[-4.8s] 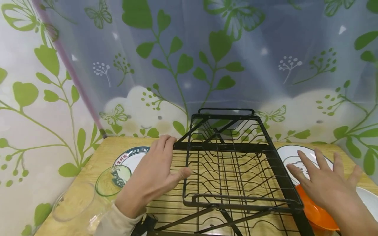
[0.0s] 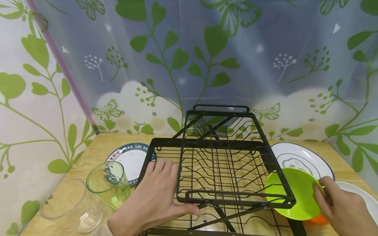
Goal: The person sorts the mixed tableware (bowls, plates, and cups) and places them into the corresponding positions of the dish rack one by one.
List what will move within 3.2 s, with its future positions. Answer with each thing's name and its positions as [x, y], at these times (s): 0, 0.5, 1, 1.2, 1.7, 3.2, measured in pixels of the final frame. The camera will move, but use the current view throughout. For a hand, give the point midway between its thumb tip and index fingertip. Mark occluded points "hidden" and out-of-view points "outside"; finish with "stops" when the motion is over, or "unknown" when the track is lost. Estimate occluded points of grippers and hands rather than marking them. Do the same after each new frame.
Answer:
lime green bowl: [294, 193] [267, 194] [263, 195] [261, 198] [258, 201] [257, 206]
right hand: [311, 184] [283, 192] [276, 197] [274, 200] stops

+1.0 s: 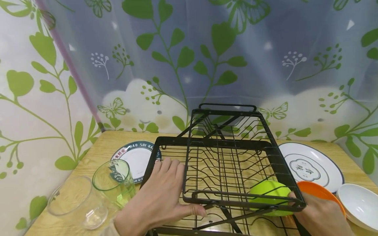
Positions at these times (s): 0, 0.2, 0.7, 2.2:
lime green bowl: [271, 197] [269, 200] [266, 203] [265, 208]
right hand: [284, 199] [282, 202] [277, 204] [278, 203]

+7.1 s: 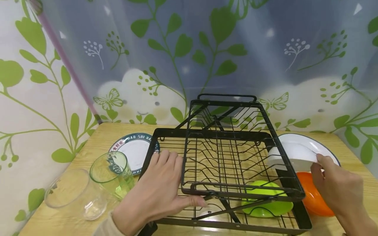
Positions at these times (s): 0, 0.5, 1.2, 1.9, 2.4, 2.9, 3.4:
white bowl: [292, 158] [261, 163] [264, 166] [256, 170] stops
right hand: [311, 161] [293, 167] [286, 169] [274, 172] [267, 167] [267, 167] [272, 169]

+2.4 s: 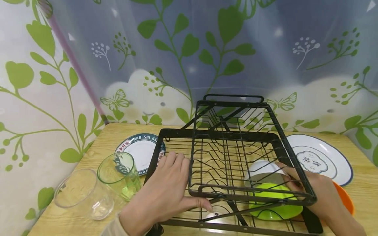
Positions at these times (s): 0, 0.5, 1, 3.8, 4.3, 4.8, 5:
orange bowl: [341, 199] [341, 199] hidden hidden hidden [325, 179] [325, 175]

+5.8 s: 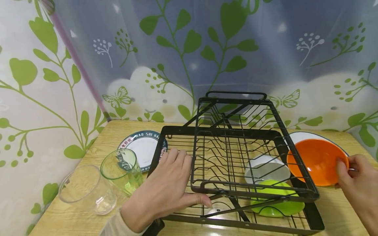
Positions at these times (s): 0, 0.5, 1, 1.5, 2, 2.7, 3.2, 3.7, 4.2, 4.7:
orange bowl: [317, 163] [311, 159] [304, 154] [299, 151] [291, 148] [278, 146] [272, 149] [270, 153] [270, 154] [265, 156]
right hand: [333, 160] [332, 158] [324, 154] [317, 150] [307, 145] [290, 143] [281, 147] [280, 156] [278, 157] [274, 155]

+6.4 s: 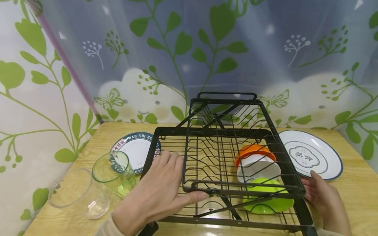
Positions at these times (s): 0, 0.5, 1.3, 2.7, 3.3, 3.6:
white plate with thin blue rim: [307, 155] [309, 159] [308, 160] [314, 155] [316, 152] [317, 151]

